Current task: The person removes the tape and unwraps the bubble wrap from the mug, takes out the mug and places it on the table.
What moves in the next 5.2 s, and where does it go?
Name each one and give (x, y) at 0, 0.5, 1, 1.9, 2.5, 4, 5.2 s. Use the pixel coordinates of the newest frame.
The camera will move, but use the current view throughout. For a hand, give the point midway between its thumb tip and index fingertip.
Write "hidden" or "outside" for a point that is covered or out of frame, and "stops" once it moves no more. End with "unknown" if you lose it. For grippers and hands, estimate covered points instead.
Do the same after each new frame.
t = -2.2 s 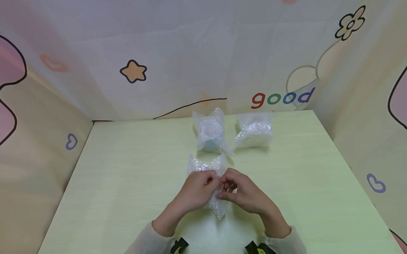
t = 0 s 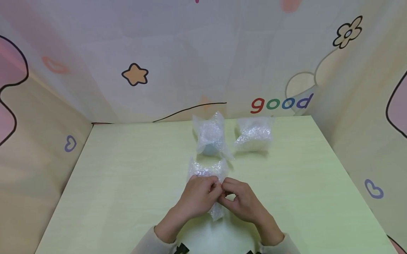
right hand: (218, 193) (220, 195) (220, 195) (221, 195) (223, 196) (226, 192) (221, 184)

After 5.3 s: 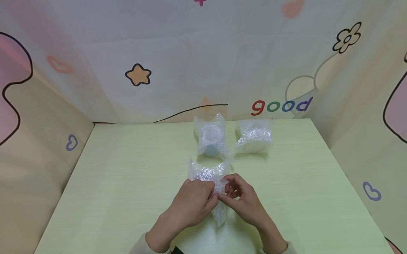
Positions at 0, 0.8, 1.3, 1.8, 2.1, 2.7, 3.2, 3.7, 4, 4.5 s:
clear bubble wrap sheet: (211, 187) (211, 187) (211, 186) (211, 186) (211, 186) (209, 187) (204, 188) (203, 188) (201, 189) (198, 189)
left hand: (214, 193) (214, 192) (214, 192) (214, 192) (212, 191) (196, 190) (181, 187) (178, 187) (175, 186) (169, 188)
right hand: (221, 185) (216, 183) (216, 184) (216, 185) (215, 184) (212, 182) stops

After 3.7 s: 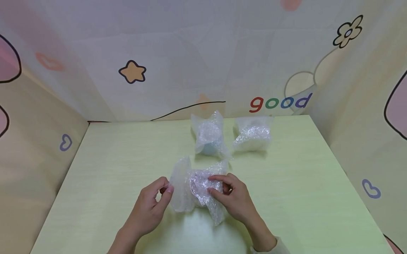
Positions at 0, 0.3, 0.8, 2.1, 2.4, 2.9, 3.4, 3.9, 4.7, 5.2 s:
clear bubble wrap sheet: (200, 188) (199, 189) (195, 189) (185, 189) stops
left hand: (175, 188) (171, 187) (166, 189) (145, 174) (142, 174) (141, 175) (142, 180) (145, 185) (145, 187) (152, 186)

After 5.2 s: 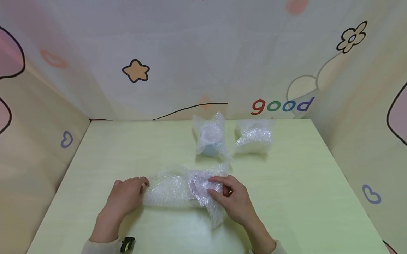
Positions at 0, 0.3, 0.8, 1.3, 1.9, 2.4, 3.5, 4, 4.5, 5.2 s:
clear bubble wrap sheet: (186, 190) (187, 190) (187, 190) (187, 190) (187, 189) (186, 190) (189, 191) (191, 191) (194, 191) (196, 191)
left hand: (152, 185) (158, 186) (160, 187) (159, 187) (159, 186) (158, 186) (158, 186) (159, 186) (159, 186) (155, 177)
right hand: (210, 183) (210, 183) (210, 183) (210, 183) (205, 183) (206, 183) (226, 176) (234, 178) (239, 176) (243, 177)

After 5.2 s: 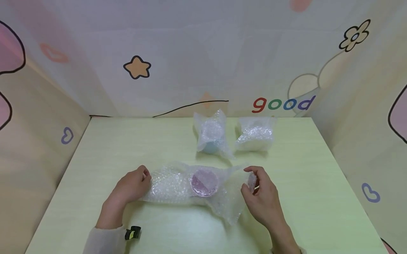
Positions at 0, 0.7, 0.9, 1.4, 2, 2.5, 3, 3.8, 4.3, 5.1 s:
clear bubble wrap sheet: (197, 188) (197, 190) (197, 190) (199, 190) (201, 189) (202, 186) (204, 184) stops
left hand: (156, 174) (195, 166) (205, 173) (210, 182) stops
right hand: (243, 175) (243, 176) (244, 176) (245, 176) (250, 172) (255, 168) (259, 172) (260, 175) (261, 177) (249, 178)

